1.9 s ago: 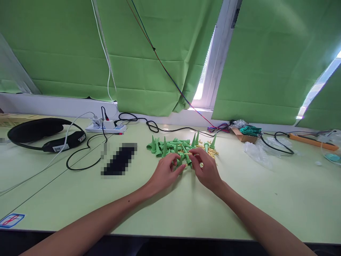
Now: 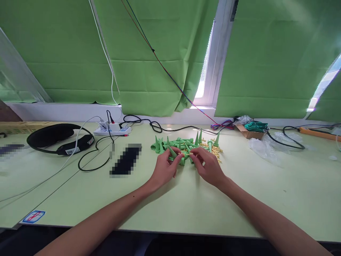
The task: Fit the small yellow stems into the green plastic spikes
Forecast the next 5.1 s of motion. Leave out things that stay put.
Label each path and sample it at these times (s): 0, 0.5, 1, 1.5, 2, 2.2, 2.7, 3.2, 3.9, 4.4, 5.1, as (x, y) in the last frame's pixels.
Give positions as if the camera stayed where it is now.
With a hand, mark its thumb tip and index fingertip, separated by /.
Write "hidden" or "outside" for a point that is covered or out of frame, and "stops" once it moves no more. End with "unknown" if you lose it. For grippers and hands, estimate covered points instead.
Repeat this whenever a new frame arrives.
green plastic spike: (173, 153) (173, 153) (172, 153) (176, 156) (176, 156) stops
small yellow stem: (190, 154) (190, 154) (191, 154) (187, 157) stops
left hand: (183, 154)/(181, 156) (183, 153)/(180, 157) (182, 153)/(180, 156) (185, 157)/(184, 159) (184, 157)/(184, 160) (185, 157)/(184, 160) (185, 159)/(185, 162) (186, 161)/(186, 164) (184, 158)/(184, 162) (185, 158)/(185, 163) (184, 158)/(186, 159)
right hand: (192, 156)/(190, 156) (192, 156)/(189, 156) (193, 155)/(190, 156) (190, 159)/(187, 159) (190, 160)/(187, 161) (190, 160)/(187, 162) (189, 160)/(188, 164) (189, 160)/(193, 168) (189, 161)/(187, 159) stops

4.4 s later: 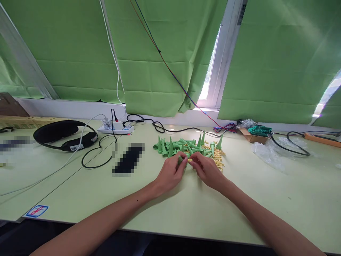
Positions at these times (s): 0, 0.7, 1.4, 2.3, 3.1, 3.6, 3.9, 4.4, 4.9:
right hand: (192, 162)/(191, 163) (191, 162)/(190, 161) (191, 161)/(192, 166) (192, 159)/(198, 169) (190, 163)/(195, 169) (189, 165)/(191, 164) (190, 165)/(193, 169) (188, 165)/(191, 166) (189, 165)/(194, 171)

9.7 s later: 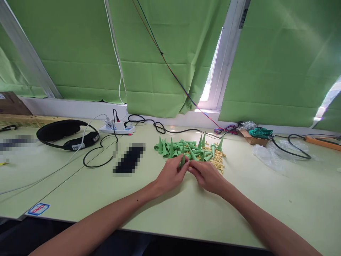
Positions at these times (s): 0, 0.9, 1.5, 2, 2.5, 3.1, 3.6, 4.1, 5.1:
small yellow stem: hidden (190, 168) (189, 168) (189, 168) (190, 168) (190, 169) (189, 166) (190, 168) (186, 177)
left hand: (190, 163)/(188, 166) (189, 163)/(188, 167) (190, 163)/(188, 166) (189, 162)/(188, 166) (189, 163)/(189, 166) (188, 164)/(189, 167) (189, 160)/(188, 164) (185, 155)/(187, 163) (188, 158)/(188, 166)
right hand: (191, 169)/(193, 174) (191, 169)/(194, 173) (190, 169)/(192, 175) (189, 169)/(193, 174) (190, 170)/(195, 175) (191, 170)/(195, 176) (191, 168)/(197, 175) (188, 170)/(190, 170) (188, 177)/(189, 181)

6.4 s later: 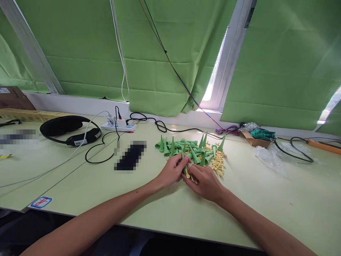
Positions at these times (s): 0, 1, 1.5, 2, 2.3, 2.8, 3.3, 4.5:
small yellow stem: (188, 175) (192, 166) (192, 162) (192, 164) (193, 165) (193, 166) (192, 166) hidden
left hand: (190, 156)/(190, 164) (192, 160)/(189, 162) (189, 161)/(191, 164) (189, 164)/(191, 168) (189, 165)/(192, 168) (189, 165)/(192, 169) (190, 165)/(190, 170) (194, 164)/(195, 165)
right hand: (188, 174)/(193, 181) (191, 167)/(193, 172) (191, 164)/(191, 163) (191, 165)/(193, 167) (192, 166)/(193, 168) (192, 167)/(193, 169) stops

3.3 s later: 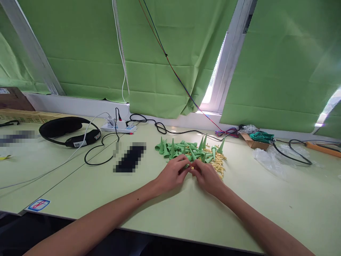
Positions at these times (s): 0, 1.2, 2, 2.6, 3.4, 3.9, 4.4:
green plastic spike: (187, 166) (190, 167) (194, 167) (223, 150) (215, 148) hidden hidden
left hand: (190, 168)/(190, 173) (194, 166)/(195, 167) (188, 158)/(186, 168) (190, 162)/(188, 169) (192, 165)/(190, 170) stops
right hand: (192, 169)/(192, 171) (194, 171)/(192, 173) (196, 165)/(196, 170) (218, 151)/(218, 148) (211, 147)/(208, 147) (209, 149)/(206, 149) (209, 150)/(206, 150)

